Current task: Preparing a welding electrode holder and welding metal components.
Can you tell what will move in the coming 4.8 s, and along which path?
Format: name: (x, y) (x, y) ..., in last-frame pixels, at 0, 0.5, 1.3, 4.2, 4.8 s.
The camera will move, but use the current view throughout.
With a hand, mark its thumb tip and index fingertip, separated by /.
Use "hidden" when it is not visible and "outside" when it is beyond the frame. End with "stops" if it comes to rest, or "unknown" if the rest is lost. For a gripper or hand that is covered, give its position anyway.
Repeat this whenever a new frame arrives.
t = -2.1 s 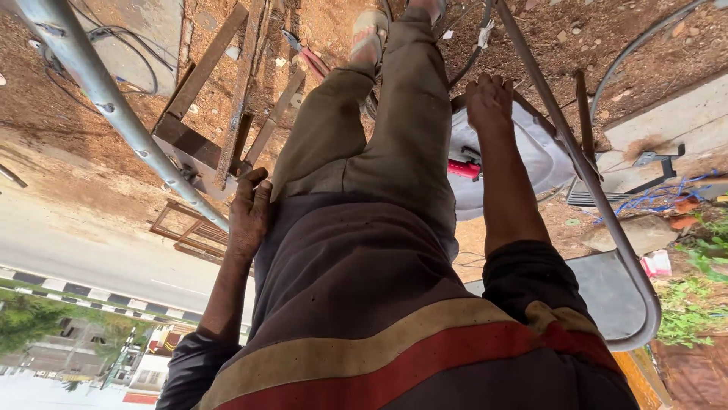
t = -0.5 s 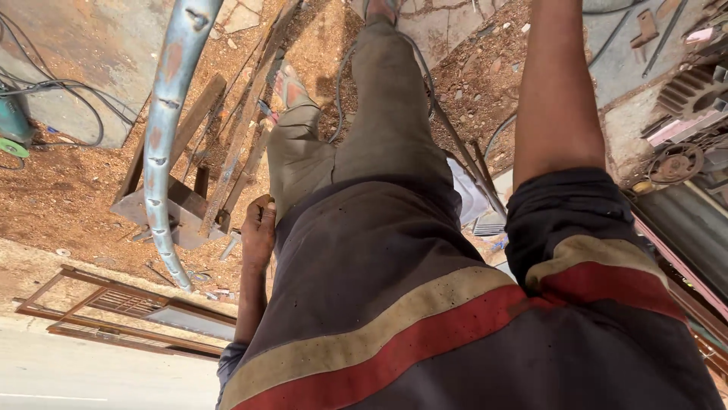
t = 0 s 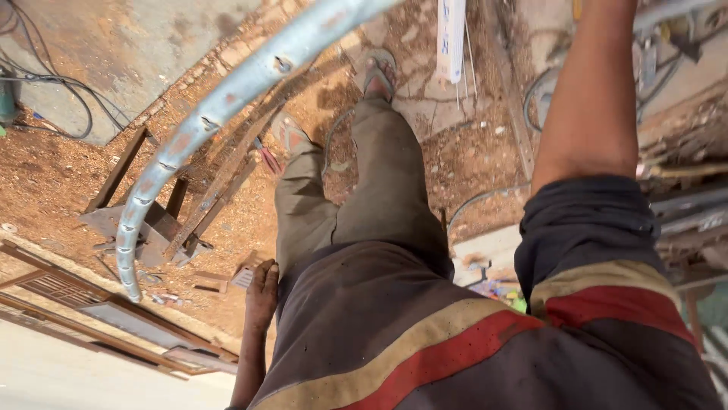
curved galvanized pipe frame: hidden (278, 67) (291, 175) outside outside
left hand: (273, 269)/(273, 263) (283, 260)/(281, 252) (284, 254)/(285, 246) outside outside

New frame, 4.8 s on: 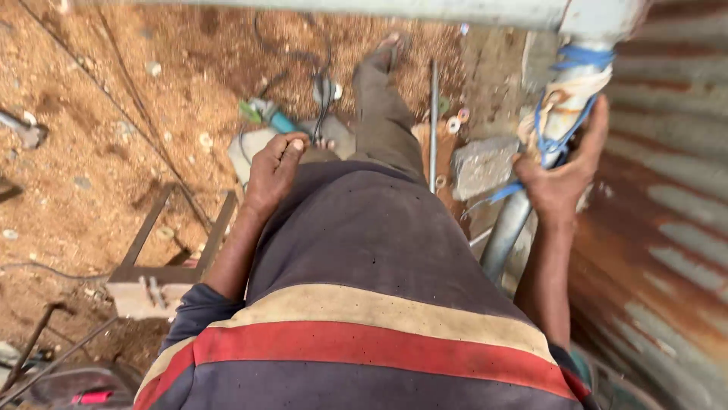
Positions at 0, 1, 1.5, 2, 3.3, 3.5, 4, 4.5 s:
curved galvanized pipe frame: (569, 91) outside outside outside outside outside hidden hidden
left hand: (299, 142)/(304, 138) outside outside outside (555, 19)/(548, 30) outside outside outside
right hand: (525, 154)/(601, 102) outside outside outside outside outside outside outside

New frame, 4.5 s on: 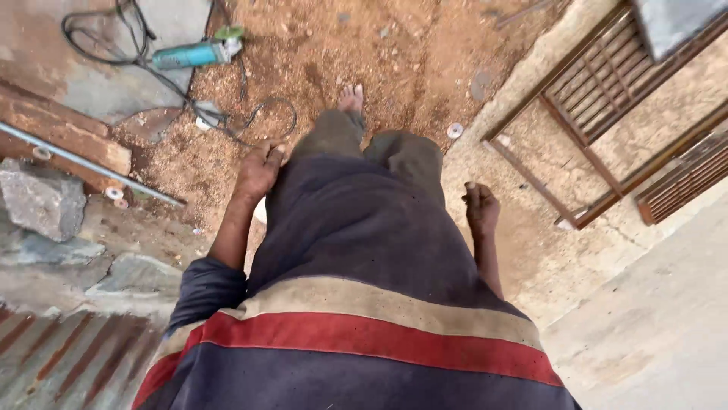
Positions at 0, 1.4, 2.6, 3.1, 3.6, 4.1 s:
left hand: (280, 151)/(278, 145) outside unknown
right hand: (468, 183)/(465, 184) outside unknown

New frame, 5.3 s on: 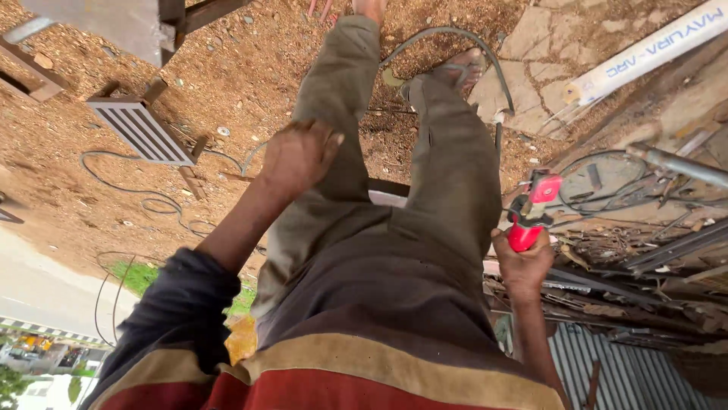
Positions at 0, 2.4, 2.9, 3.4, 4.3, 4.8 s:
red welding electrode holder: (532, 212) (524, 115) (530, 91) (532, 79) (504, 156) (546, 175)
right hand: (499, 229)/(513, 230) (540, 90)/(535, 97) (510, 92)/(515, 95) (506, 93)/(518, 90) (481, 160)/(489, 164) (542, 196)/(534, 176)

